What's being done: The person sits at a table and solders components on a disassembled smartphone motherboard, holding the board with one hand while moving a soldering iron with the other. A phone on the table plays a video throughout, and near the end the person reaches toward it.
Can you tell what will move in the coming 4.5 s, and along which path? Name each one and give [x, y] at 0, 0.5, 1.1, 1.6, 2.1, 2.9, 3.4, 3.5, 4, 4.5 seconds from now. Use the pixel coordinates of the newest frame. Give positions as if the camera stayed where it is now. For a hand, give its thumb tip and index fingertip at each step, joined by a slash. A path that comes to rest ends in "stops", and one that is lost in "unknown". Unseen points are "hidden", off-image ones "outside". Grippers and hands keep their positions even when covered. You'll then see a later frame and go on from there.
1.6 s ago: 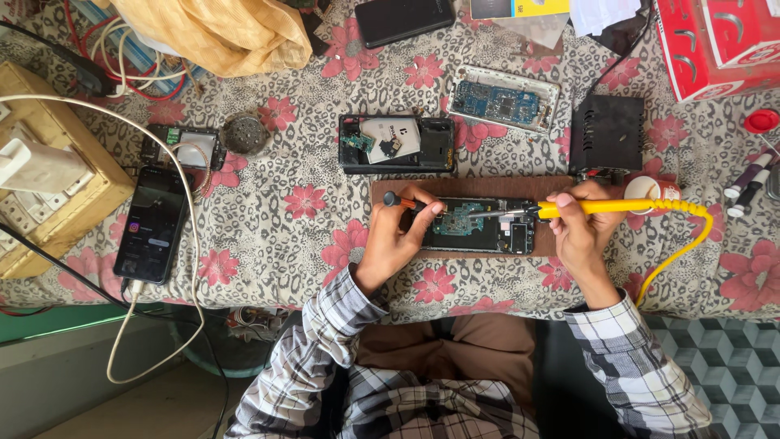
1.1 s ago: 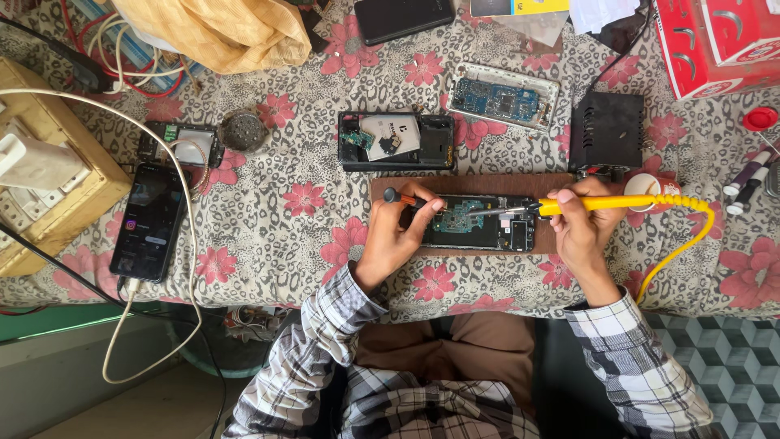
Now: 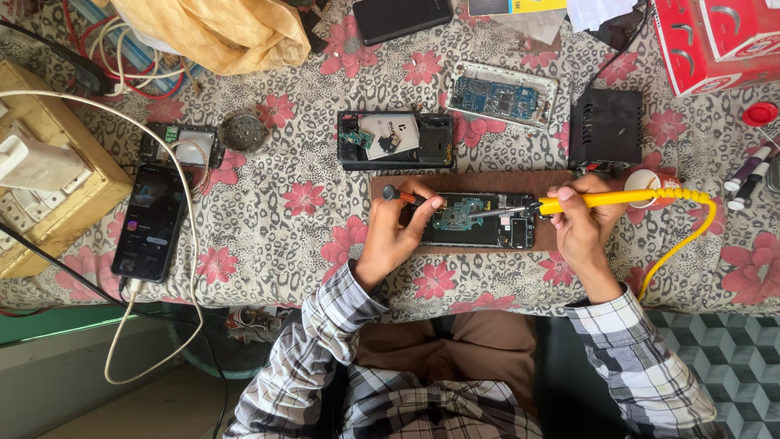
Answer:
right hand: [565, 187]/[566, 197] [565, 186]/[564, 196] [564, 186]/[565, 196] [565, 186]/[565, 195] [564, 188]/[566, 198] [559, 189]/[561, 197] [551, 195]/[551, 196] stops

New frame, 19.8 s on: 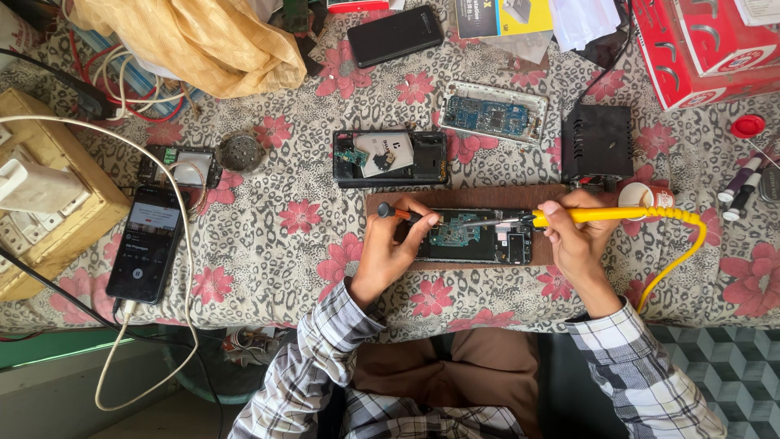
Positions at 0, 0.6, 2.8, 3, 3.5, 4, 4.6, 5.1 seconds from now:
right hand: [550, 206]/[555, 216] [557, 205]/[560, 216] [550, 207]/[551, 216] [546, 209]/[548, 216] [544, 210]/[547, 217] [543, 210]/[544, 216] [543, 208]/[542, 215] [537, 211]/[535, 215]

